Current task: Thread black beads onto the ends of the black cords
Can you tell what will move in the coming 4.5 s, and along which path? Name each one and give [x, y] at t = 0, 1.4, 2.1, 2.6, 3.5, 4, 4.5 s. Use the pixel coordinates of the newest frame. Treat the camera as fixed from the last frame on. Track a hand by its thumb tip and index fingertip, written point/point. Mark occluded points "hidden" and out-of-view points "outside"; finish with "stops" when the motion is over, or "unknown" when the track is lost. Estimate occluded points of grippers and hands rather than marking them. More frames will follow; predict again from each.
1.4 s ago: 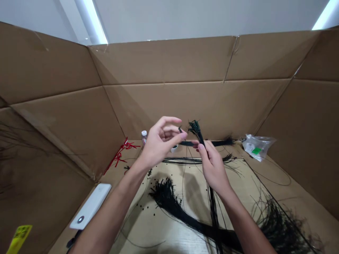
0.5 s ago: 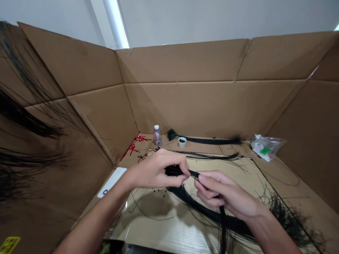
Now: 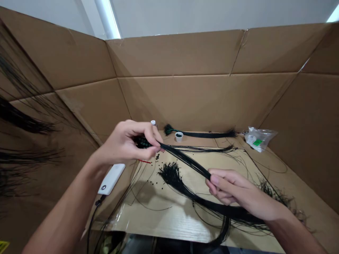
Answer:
slim bunch of beaded black cords: [201, 170] [193, 145] stops
thick bundle of black cords: [215, 207] [215, 207] [215, 207] [215, 207] [221, 207] [221, 200] [226, 198]
left hand: [164, 151]/[153, 153] [160, 141]/[159, 143] [159, 144]/[160, 147] [161, 146]/[161, 147] [186, 190]/[191, 187] [187, 183]/[185, 185] [170, 176]/[173, 169]
right hand: [207, 175]/[215, 195] [232, 151]/[234, 155] [226, 151]/[227, 153] [226, 150]/[227, 153] [192, 197]/[190, 192] [198, 189]/[194, 190] [196, 190]/[195, 187]

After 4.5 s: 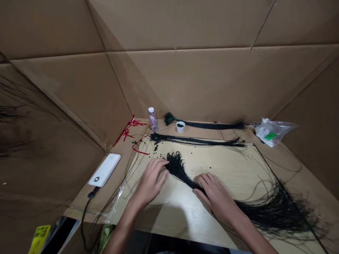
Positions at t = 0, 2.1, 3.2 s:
small bunch of beaded black cords: hidden [216, 234] [209, 216]
left hand: [168, 172]/[172, 164] [202, 229]/[205, 234] [205, 218]/[206, 227]

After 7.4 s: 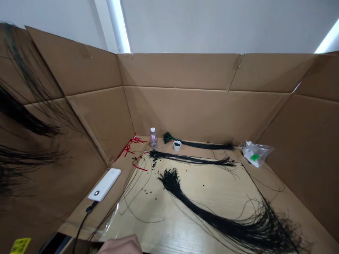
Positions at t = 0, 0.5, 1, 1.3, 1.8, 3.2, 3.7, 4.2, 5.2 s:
small bunch of beaded black cords: hidden hidden [195, 214] [190, 200] [184, 207] hidden hidden [178, 191] [164, 189]

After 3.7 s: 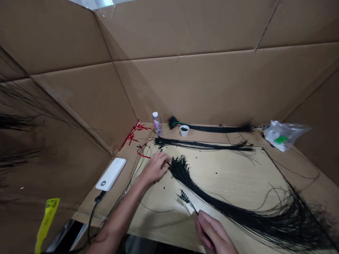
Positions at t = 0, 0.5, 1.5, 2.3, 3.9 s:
small bunch of beaded black cords: hidden [186, 184] [170, 184] [176, 178] [174, 186]
left hand: [170, 166]/[172, 165] [164, 171]/[166, 172] [157, 175]/[159, 178] [177, 185]/[172, 184] [158, 176]/[143, 166]

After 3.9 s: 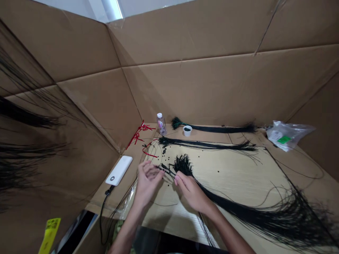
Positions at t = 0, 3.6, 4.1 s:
small bunch of beaded black cords: [177, 180] [207, 234] [216, 201]
left hand: [162, 171]/[149, 162] [209, 238]/[212, 238] [185, 170]/[185, 163]
right hand: [175, 176]/[178, 188] [209, 235]/[204, 251] [216, 202]/[218, 223]

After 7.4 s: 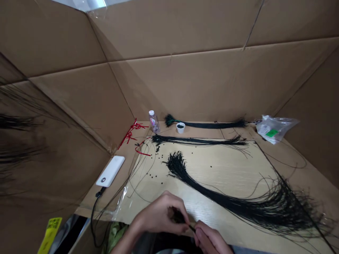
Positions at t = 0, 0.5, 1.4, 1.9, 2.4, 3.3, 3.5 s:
small bunch of beaded black cords: [193, 229] [200, 194] [179, 219] [145, 231] [183, 223] [186, 187] [182, 180]
left hand: [189, 230]/[188, 222] [175, 178]/[174, 180] [164, 215]/[162, 221] [140, 228]/[130, 232] [174, 228]/[177, 226] [160, 165]/[162, 167] [152, 165]/[152, 168]
right hand: [194, 223]/[195, 243] [198, 193]/[200, 209] [185, 220]/[184, 239] unknown

